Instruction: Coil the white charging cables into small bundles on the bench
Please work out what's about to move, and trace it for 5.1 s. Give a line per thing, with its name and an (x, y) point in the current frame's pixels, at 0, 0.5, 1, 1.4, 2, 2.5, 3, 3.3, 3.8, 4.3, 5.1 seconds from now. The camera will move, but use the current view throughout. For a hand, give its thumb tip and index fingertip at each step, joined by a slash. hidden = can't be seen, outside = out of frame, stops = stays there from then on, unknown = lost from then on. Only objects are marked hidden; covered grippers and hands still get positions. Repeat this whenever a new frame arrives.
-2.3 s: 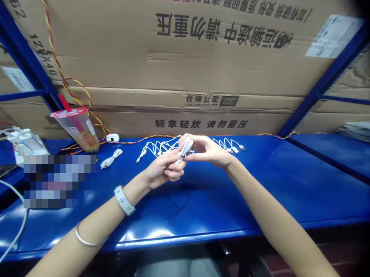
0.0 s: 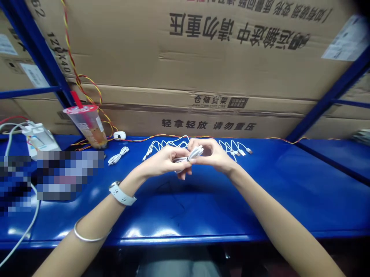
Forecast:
white charging cable: (190, 156) (182, 155) (181, 152) (146, 143) (127, 154) (128, 158) stops
white charging cable: hidden hidden hidden (186, 147) (186, 147) (184, 147) (183, 149) (184, 148) (188, 153) (182, 148) (177, 150)
left hand: (193, 165)/(195, 167) (185, 162)/(187, 166) (183, 157)/(182, 162) (155, 144)/(153, 151) (133, 155)/(128, 151) (148, 153)/(145, 154) (157, 142)/(152, 143) (160, 138)/(159, 139) (174, 158)/(170, 160) (168, 138)/(167, 141) (178, 145)/(179, 151)
right hand: (191, 163)/(197, 159) (186, 159)/(188, 158) (184, 155)/(186, 153) (192, 144)/(197, 133) (190, 154)/(189, 146) (189, 157)/(187, 151) (194, 152)/(191, 154) (192, 150)/(195, 145) (202, 148)/(205, 147) (202, 147)/(203, 148) (198, 152)/(198, 152)

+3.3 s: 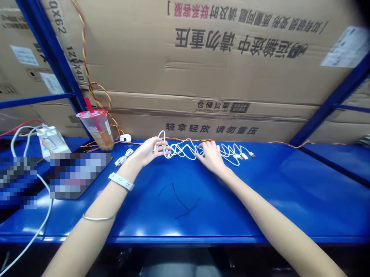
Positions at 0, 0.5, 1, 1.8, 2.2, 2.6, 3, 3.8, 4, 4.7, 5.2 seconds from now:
white charging cable: (187, 151) (191, 155) (186, 150) (181, 153) (172, 145) (172, 148) (182, 158) (159, 137) (175, 146) (183, 161) (189, 161)
left hand: (165, 141)/(164, 142) (178, 160)/(174, 163) (173, 141)/(172, 144) (182, 148)/(183, 153) (169, 133)/(170, 136) (176, 139)/(171, 138) (193, 149)/(194, 152) (169, 130)/(166, 135) (184, 141)/(184, 150) (199, 168)/(191, 165) (198, 166)/(195, 167)
right hand: (196, 153)/(198, 149) (205, 151)/(208, 150) (205, 150)/(206, 151) (202, 155)/(201, 155) (209, 150)/(209, 151) (206, 143)/(209, 154) (188, 159)/(195, 173) (186, 157)/(186, 160) (189, 152)/(187, 156) (187, 157)/(186, 156) (187, 153)/(190, 157)

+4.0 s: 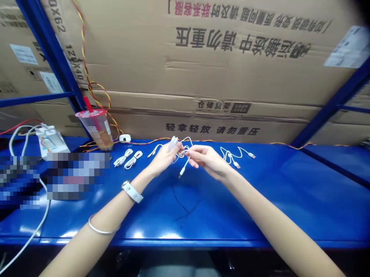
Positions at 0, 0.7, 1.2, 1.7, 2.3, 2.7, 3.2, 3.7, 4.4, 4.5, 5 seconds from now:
white charging cable: (174, 146) (182, 162) (189, 162) (181, 141) (167, 138) (184, 150) (192, 153) (193, 152) (186, 146) (187, 146) (188, 154)
black twist tie: (165, 187) (165, 187) (165, 187) (165, 187) (174, 176) (188, 157) (193, 154) (191, 157) (185, 151) (186, 152) hidden
left hand: (183, 142)/(184, 150) (199, 169)/(190, 166) (198, 167)/(195, 168) (182, 146)/(181, 154) (171, 138)/(169, 145) (190, 152)/(186, 159) (193, 154)/(186, 164) (194, 156)/(187, 165) (185, 148)/(184, 156) (185, 150)/(184, 155) (182, 160)/(182, 160)
right hand: (188, 153)/(186, 156) (186, 158)/(185, 157) (186, 154)/(190, 158) (189, 148)/(190, 152) (176, 171)/(176, 174) (188, 154)/(187, 156) (198, 152)/(194, 145) (194, 153)/(190, 157) (189, 154)/(185, 156) (189, 155)/(186, 160) (190, 162)/(190, 169)

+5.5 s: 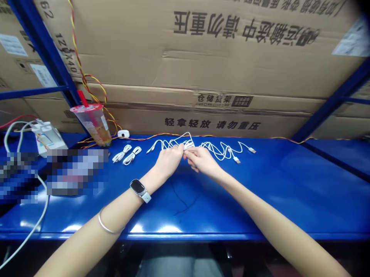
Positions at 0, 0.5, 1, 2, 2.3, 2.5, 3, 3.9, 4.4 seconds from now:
white charging cable: (187, 147) (192, 154) (192, 156) (178, 128) (181, 130) (180, 131) (184, 139) (188, 142) (188, 143)
black twist tie: hidden hidden hidden (181, 134) (183, 136) (184, 138) (187, 141) (188, 145) (189, 145)
left hand: (180, 152)/(180, 152) (188, 156)/(189, 157) (190, 158)/(186, 151) (180, 132)/(174, 136) (184, 133)/(179, 141) (186, 134)/(180, 141) (187, 136)/(190, 146) (190, 139)/(192, 148) (190, 139)/(191, 147)
right hand: (185, 153)/(186, 161) (186, 153)/(187, 155) (187, 151)/(191, 155) (196, 141)/(187, 132) (194, 153)/(182, 150) (193, 159)/(180, 160) (194, 141)/(192, 139) (190, 146)/(187, 141) (190, 145)/(187, 141)

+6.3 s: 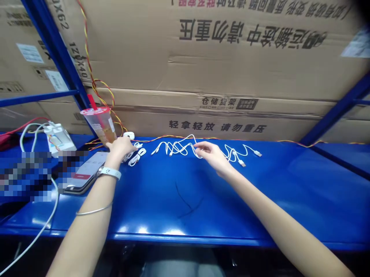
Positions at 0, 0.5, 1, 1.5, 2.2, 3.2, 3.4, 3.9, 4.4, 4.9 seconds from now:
white charging cable: (194, 149) (194, 149) (194, 149) (193, 149) (184, 149) (179, 148) (182, 153) (173, 147) (174, 146) (186, 154)
left hand: (140, 148)/(133, 149) (137, 154)/(131, 151) (161, 147)/(160, 146) (156, 149)/(157, 150) (167, 145)/(165, 144) (181, 141)/(175, 145) (191, 149)/(187, 153) (176, 138)/(179, 142) (184, 140)/(185, 144) (197, 151)/(196, 157)
right hand: (196, 150)/(193, 147) (196, 152)/(193, 149) (195, 160)/(187, 150) (195, 159)/(192, 146) (190, 159)/(187, 158) (196, 159)/(198, 161) (190, 156)/(191, 158) (193, 156)/(195, 152) (202, 146)/(203, 149) (196, 148)/(196, 145)

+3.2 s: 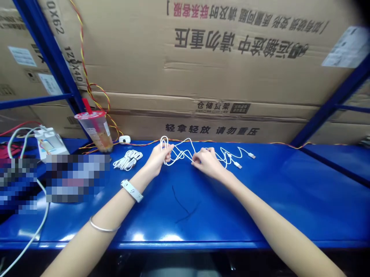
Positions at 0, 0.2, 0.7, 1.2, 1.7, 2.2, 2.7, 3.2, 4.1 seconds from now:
white charging cable: (175, 152) (178, 157) (170, 151) (170, 150) (183, 158) (173, 151) (182, 158) (187, 164) (185, 174)
left hand: (177, 144)/(171, 149) (188, 152)/(184, 156) (172, 142)/(175, 146) (180, 144)/(181, 147) (193, 154)/(192, 160) (180, 146)/(180, 146) (193, 156)/(193, 160) (200, 174)/(199, 160) (190, 154)/(195, 176)
right hand: (192, 162)/(194, 164) (186, 160)/(188, 161) (189, 159)/(191, 156) (198, 149)/(200, 152) (192, 152)/(193, 148) (194, 160)/(195, 155) (192, 157)/(191, 148) (188, 160)/(189, 154) (188, 166)/(185, 162)

